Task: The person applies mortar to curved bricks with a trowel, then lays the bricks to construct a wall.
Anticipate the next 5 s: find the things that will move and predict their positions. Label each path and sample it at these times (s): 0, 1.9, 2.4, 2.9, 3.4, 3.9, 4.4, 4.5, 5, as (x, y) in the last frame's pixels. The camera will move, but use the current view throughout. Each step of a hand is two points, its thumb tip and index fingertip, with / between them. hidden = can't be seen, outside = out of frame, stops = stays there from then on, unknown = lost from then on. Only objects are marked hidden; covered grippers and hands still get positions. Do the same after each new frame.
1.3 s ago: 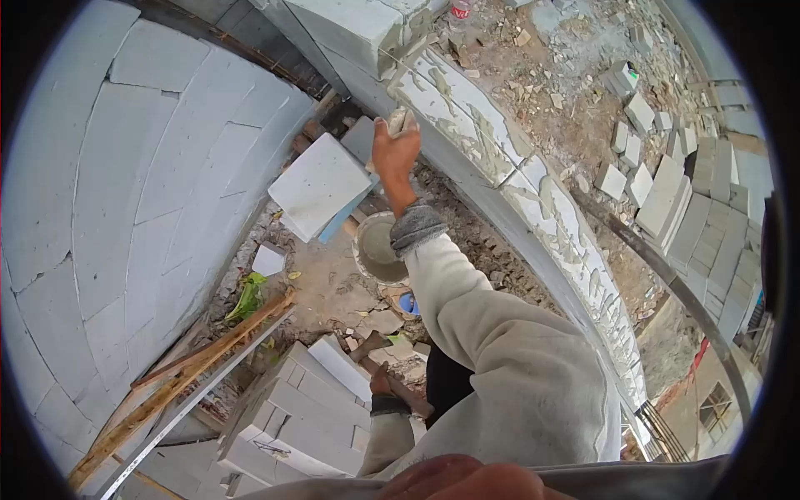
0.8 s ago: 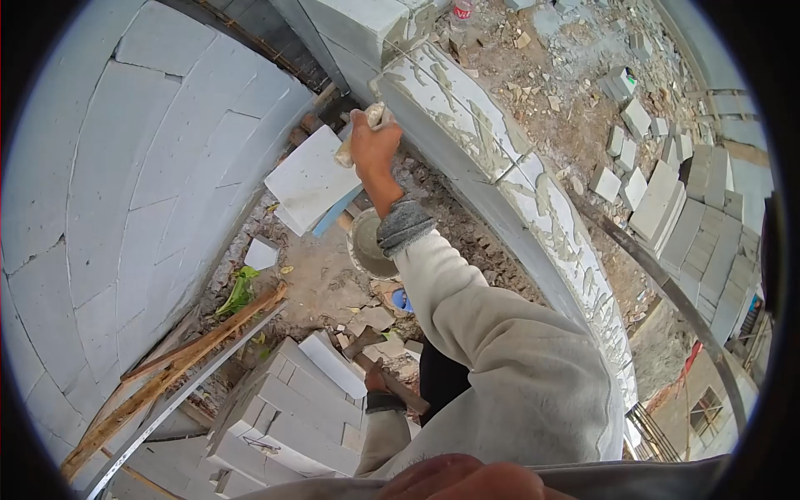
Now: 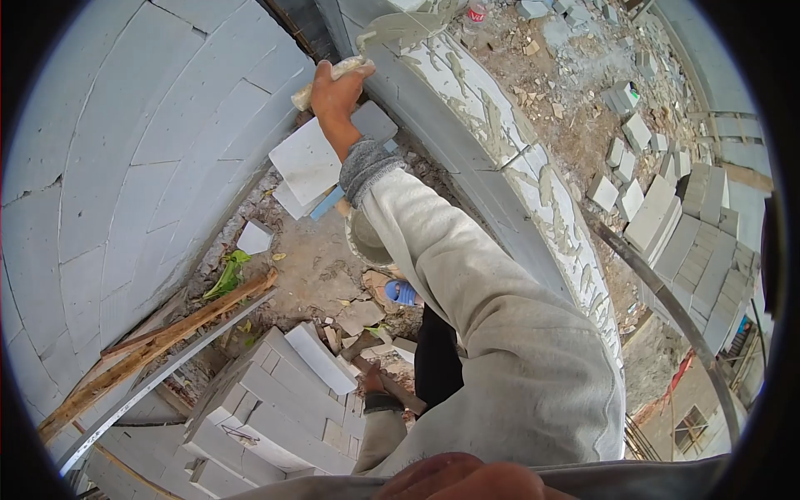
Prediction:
mortar trowel: (378, 39) outside (435, 153) (404, 249) (388, 250) stops
wooden-handled hatchet: (379, 375) (367, 343) (361, 354) (365, 352) (385, 326) (311, 194) (316, 184) (325, 183) hidden
left hand: (376, 361)/(376, 363) (355, 331)/(360, 336) (352, 344)/(357, 351) (362, 341)/(365, 345) (393, 310)/(389, 310) (332, 203)/(316, 202) (350, 181)/(335, 172) (370, 191)/(355, 181) (435, 250)/(431, 247)
right hand: (322, 62)/(359, 63) outside unknown

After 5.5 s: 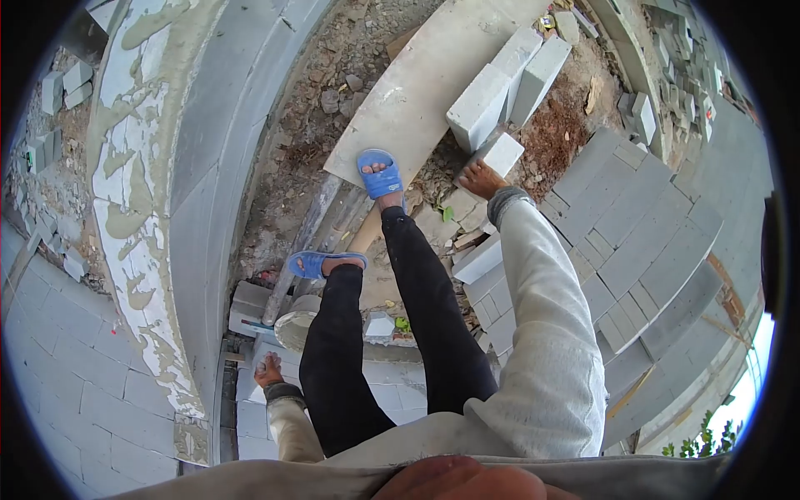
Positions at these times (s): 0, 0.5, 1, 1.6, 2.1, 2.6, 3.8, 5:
long white concrete block: (494, 160) (525, 267) (592, 404) (272, 470) outside (160, 404) (177, 382) (180, 407)
left hand: (267, 353)/(270, 352) (355, 345)/(329, 307) outside outside outside (209, 428)/(209, 405) (203, 414)/(195, 391) (231, 410)/(240, 393)
right hand: (471, 184)/(468, 181) (591, 349)/(606, 314) unknown

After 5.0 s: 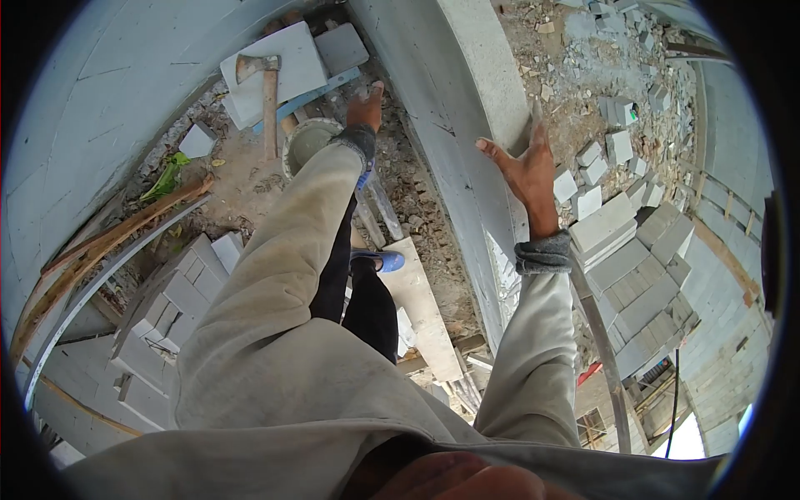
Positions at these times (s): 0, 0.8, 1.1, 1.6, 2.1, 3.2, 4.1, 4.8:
wooden-handled hatchet: (269, 96) (342, 165) (452, 287) (493, 303) (497, 291) (501, 52) (418, 309) (402, 289)
long white concrete block: (475, 81) (470, 109) (470, 109) (467, 117) (471, 125) (451, 48) (489, 121) (489, 121)
left hand: (378, 86)/(364, 92) (381, 234)/(379, 209) (441, 204)/(425, 183) (523, 180)/(499, 154) (524, 181)/(500, 154) (495, 99)/(449, 51) (398, 281)/(399, 266) (395, 277)/(391, 263)
right hand: (481, 145)/(540, 111) (347, 273)/(359, 224) (438, 362)/(446, 330) (484, 323)/(482, 310) (485, 324)/(481, 309) (526, 163)/(555, 115) (421, 319)/(414, 321) (402, 314)/(405, 309)

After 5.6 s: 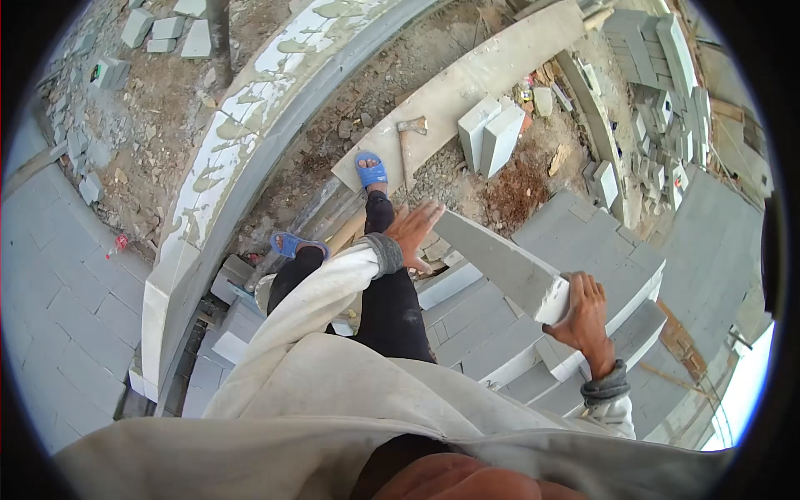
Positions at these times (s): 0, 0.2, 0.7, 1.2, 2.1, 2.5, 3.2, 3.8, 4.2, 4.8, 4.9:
wooden-handled hatchet: (406, 146) (406, 146) (406, 146) (406, 146) (406, 146) (406, 146) (406, 146) (406, 146) (407, 144) (337, 188) (280, 201)
long white concrete block: (502, 265) (548, 318) (163, 325) (101, 374) (140, 288) (151, 287) (155, 295) stops
left hand: (428, 263)/(437, 205) (438, 314)/(467, 263) (176, 495)/(130, 490) (121, 474)/(83, 453) (130, 354)/(109, 335) (139, 350)/(118, 329) (138, 347)/(120, 330) (143, 349)/(135, 350) (138, 369)/(137, 370) (136, 324)/(131, 331) (138, 322)/(132, 333)
right hand: (551, 321)/(564, 280) (589, 450)/(628, 411) unknown

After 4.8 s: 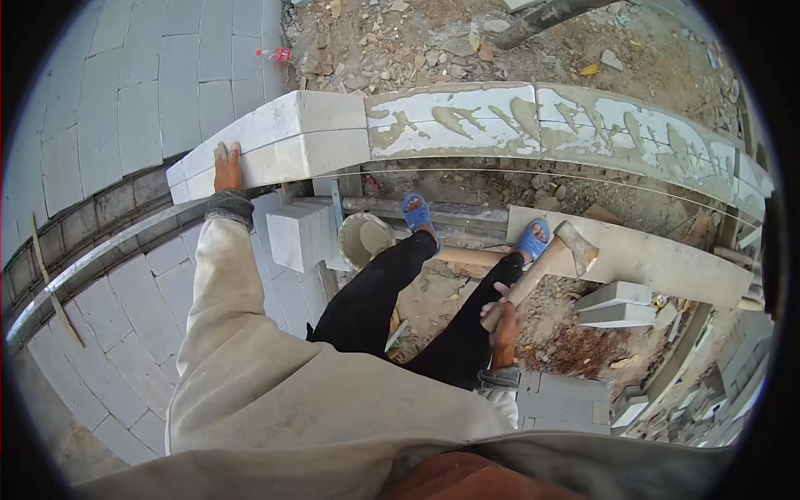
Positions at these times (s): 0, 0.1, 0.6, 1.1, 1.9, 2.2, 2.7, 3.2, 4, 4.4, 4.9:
wooden-handled hatchet: (541, 266) (508, 234) (339, 155) (340, 158) (258, 162) (270, 156) (244, 157) (261, 158) (263, 173) (395, 279) (326, 157)
right hand: (508, 296)/(512, 286) (463, 282)/(475, 268) (324, 214)/(344, 188) (343, 222)/(359, 197) (293, 224)/(265, 180) (304, 218)/(273, 174) (274, 226)/(247, 183) (295, 215)/(269, 174) (306, 245)/(286, 199) (402, 329)/(414, 305) (320, 198)/(331, 194)

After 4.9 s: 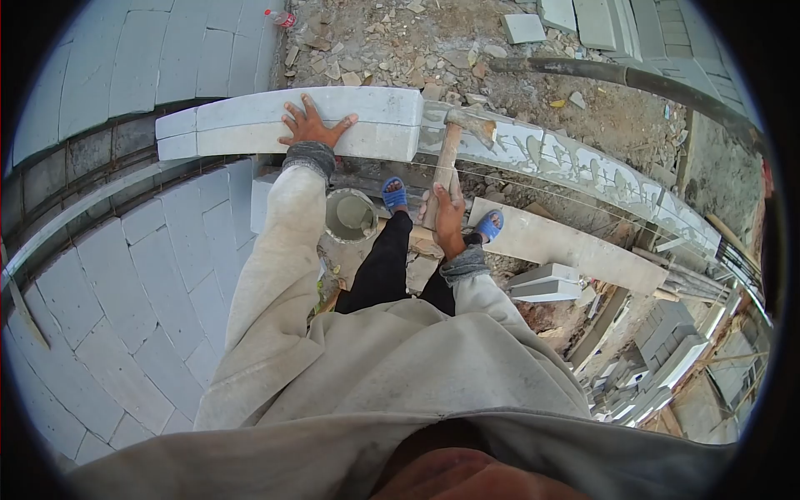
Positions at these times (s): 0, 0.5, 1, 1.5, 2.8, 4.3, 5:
wooden-handled hatchet: (449, 155) (463, 213) (414, 146) (413, 137) (490, 187) (426, 226) (513, 271)
right hand: (438, 183)/(437, 180) (465, 261)/(467, 249) (439, 209)/(445, 169) (442, 193)/(440, 154) (469, 209)/(468, 207) (428, 224)/(418, 225) (503, 281)/(499, 278)

